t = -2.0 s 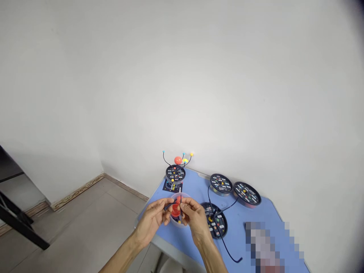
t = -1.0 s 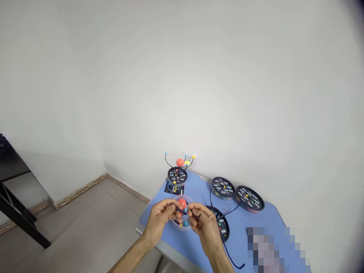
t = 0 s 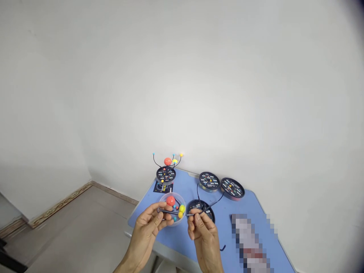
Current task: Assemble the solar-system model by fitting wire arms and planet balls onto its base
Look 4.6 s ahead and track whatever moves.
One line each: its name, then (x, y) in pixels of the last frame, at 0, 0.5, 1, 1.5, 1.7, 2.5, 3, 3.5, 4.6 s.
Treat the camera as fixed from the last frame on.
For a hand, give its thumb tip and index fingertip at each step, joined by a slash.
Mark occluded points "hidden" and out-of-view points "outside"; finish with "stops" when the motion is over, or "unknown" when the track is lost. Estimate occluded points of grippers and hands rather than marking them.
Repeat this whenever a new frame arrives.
long black connector rod: (168, 212) (171, 216) (174, 222) (176, 227) (175, 228) (176, 229) (176, 230) (178, 236) (176, 240)
long curved black wire arm: (195, 215) (202, 220) (202, 229) (205, 231) (205, 234) (202, 232) (202, 234) (205, 238) (202, 240)
left hand: (165, 209)/(167, 205) (166, 211)/(169, 207) (169, 221)/(170, 216) (172, 228)/(174, 225) (170, 227)/(172, 225) (170, 227)/(173, 226) (170, 228)/(172, 226) (171, 234)/(174, 231) (171, 239)/(172, 237)
right hand: (196, 214)/(191, 213) (201, 217)/(195, 216) (202, 230)/(196, 227) (203, 233)/(197, 230) (204, 234)/(198, 230) (199, 233)/(194, 230) (200, 235)/(194, 231) (203, 239)/(197, 235) (198, 241)/(192, 238)

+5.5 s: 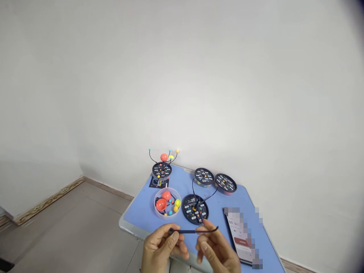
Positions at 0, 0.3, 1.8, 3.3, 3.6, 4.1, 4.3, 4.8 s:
long black connector rod: (183, 231) (198, 214) hidden hidden hidden (205, 206) stops
long curved black wire arm: (208, 231) (217, 212) hidden hidden hidden (218, 209) stops
left hand: (178, 230)/(179, 227) (195, 214)/(195, 212) (194, 198)/(200, 199) (193, 204)/(198, 204) (192, 203)/(199, 198) (158, 197)/(160, 198) (154, 209)/(156, 206) (155, 215)/(162, 206)
right hand: (208, 240)/(208, 226) (228, 231)/(219, 221) (210, 201)/(208, 206) (208, 206)/(205, 207) (215, 202)/(210, 203) (236, 227)/(226, 220) (189, 258)/(183, 261) (169, 247)/(164, 253)

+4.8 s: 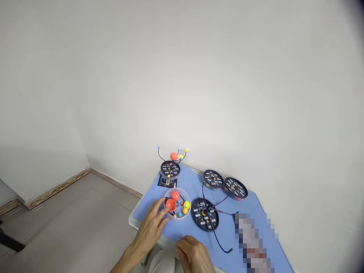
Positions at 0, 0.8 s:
right hand: (180, 249)/(175, 254) (179, 208)/(174, 208)

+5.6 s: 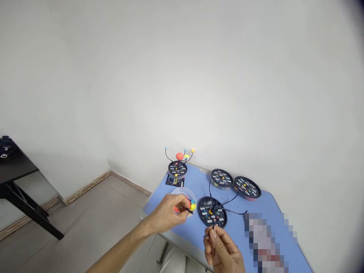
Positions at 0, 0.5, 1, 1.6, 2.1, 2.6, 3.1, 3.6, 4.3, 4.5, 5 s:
medium black connector rod: (188, 210) (190, 224) (189, 231) (191, 237) (194, 242) (192, 237) (195, 240) (200, 241) (200, 239) (204, 236) (215, 224)
medium curved black wire arm: (213, 227) (212, 228) (210, 234) (211, 237) (213, 241) (211, 239) (212, 238) (215, 238) (213, 235) (215, 233) (224, 222)
left hand: (186, 213)/(189, 213) (192, 227)/(195, 220) (191, 235)/(191, 224) (192, 240)/(193, 232) (195, 245)/(197, 239) (193, 239)/(195, 236) (196, 241)/(198, 239) (202, 244)/(205, 239) (204, 241)/(206, 237) (206, 242)/(208, 232) (216, 224)/(222, 223)
right hand: (212, 228)/(208, 228) (211, 229)/(208, 228) (213, 236)/(209, 235) (216, 236)/(208, 238) (216, 242)/(209, 244) (213, 237)/(207, 241) (214, 238)/(208, 241) (216, 238)/(210, 240) (213, 233)/(209, 234) (217, 233)/(212, 233) (221, 220)/(221, 220)

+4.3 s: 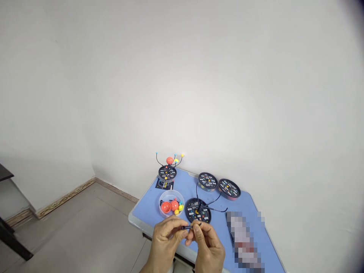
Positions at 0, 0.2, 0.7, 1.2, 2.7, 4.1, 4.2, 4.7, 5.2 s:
medium black connector rod: (185, 227) (189, 225) (198, 216) (211, 195) (202, 201) stops
medium curved black wire arm: (196, 225) (198, 224) (206, 213) (218, 192) hidden (202, 196) stops
left hand: (188, 230)/(190, 226) (190, 230)/(192, 222) (199, 217)/(204, 215) (189, 193)/(193, 192) (199, 202)/(200, 205) (160, 196)/(162, 201) (160, 197)/(162, 200) stops
right hand: (196, 223)/(193, 225) (199, 223)/(196, 224) (203, 211)/(204, 213) (213, 190)/(215, 189) (197, 194)/(198, 195) (173, 199)/(169, 202) (166, 198)/(168, 197) (162, 200)/(165, 194) (165, 196)/(168, 192)

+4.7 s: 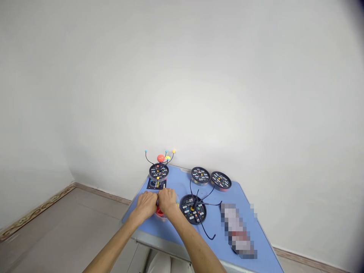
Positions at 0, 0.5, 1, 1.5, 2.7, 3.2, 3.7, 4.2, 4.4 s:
short black connector rod: hidden hidden hidden (162, 197) (172, 217) (172, 218) (167, 223) (165, 226) (163, 225)
short curved black wire arm: hidden hidden (164, 181) (178, 204) (188, 212) (187, 218) (187, 228) (183, 229) (181, 231)
left hand: (151, 202)/(154, 204) (152, 203)/(157, 204) (155, 195)/(159, 196) (163, 196)/(167, 196) (172, 218)/(175, 212) (170, 220)/(175, 215) (166, 227)/(168, 221) (165, 230)/(166, 224) (164, 229)/(165, 223)
right hand: (155, 202)/(158, 195) (158, 198)/(161, 193) (168, 179)/(164, 181) (174, 193)/(177, 199) (186, 212)/(181, 212) (187, 219)/(182, 220) (189, 223)/(182, 229) (185, 224)/(178, 232) (183, 225)/(176, 236)

